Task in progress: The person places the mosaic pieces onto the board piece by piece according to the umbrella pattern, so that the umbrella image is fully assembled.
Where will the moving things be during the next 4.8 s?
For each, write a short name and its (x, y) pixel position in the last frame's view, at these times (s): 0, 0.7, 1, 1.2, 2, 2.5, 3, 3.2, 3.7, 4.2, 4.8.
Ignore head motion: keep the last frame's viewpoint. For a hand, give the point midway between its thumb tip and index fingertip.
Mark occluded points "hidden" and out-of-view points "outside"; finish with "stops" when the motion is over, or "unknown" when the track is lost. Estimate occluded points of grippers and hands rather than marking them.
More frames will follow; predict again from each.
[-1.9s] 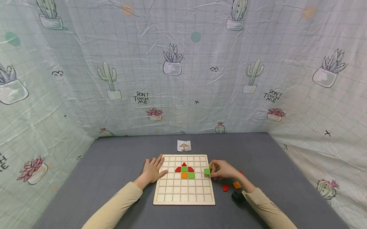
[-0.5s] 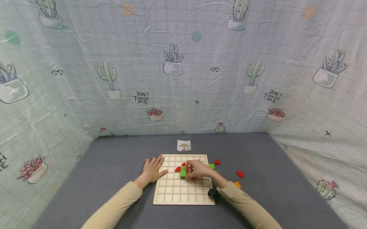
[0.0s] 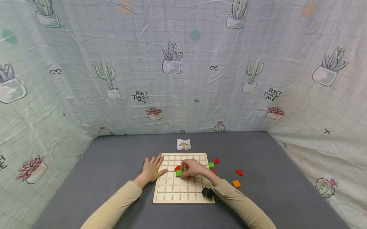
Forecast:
right hand: (180, 175) (178, 176) (179, 175) (179, 175) (181, 174) (192, 169) (206, 163) (210, 162) (215, 161) stops

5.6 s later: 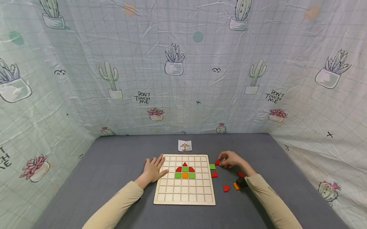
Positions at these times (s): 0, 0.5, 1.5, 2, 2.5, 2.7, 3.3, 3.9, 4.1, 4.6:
red quarter-circle tile: (217, 162) (215, 161) (201, 169) (194, 170) (184, 172) (182, 173) (174, 175) stops
right hand: (218, 163) (216, 163) (202, 169) (194, 171) (185, 173) (183, 174) (174, 175) (173, 177) stops

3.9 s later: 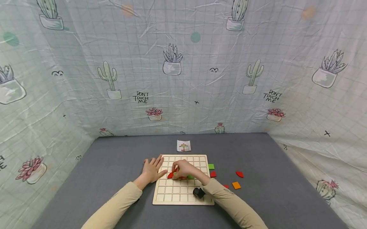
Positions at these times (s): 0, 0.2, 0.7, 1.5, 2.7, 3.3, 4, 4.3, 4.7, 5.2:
right hand: (172, 177) (171, 177) (170, 177) (170, 176) (203, 173) (219, 179) (227, 188) (226, 191) (223, 188) (222, 188)

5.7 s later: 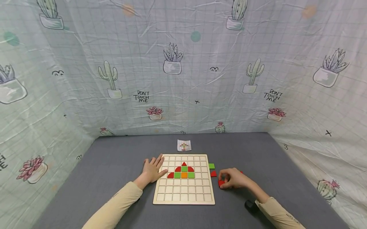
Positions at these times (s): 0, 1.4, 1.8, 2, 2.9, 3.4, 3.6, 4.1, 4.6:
red quarter-circle tile: (221, 183) (203, 176) (200, 175) stops
right hand: (219, 186) (201, 179) (198, 178) stops

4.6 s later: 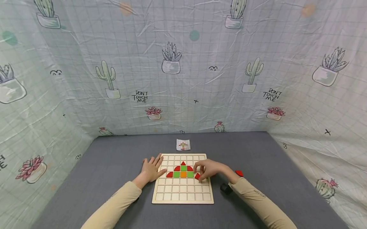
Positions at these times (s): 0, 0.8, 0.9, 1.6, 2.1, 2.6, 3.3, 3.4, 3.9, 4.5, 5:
right hand: (196, 178) (197, 178) (197, 178) (197, 178) (196, 176) (197, 173) (210, 167) stops

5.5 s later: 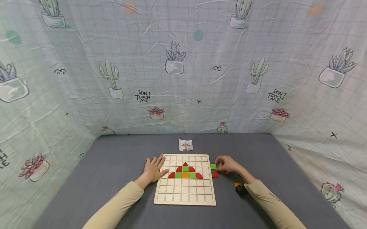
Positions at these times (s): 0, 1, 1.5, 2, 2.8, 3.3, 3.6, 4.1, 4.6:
green square tile: (213, 167) (213, 167) (210, 170) (205, 176) (191, 182) (187, 182) stops
right hand: (215, 168) (214, 169) (211, 173) (206, 179) (193, 185) (188, 184) stops

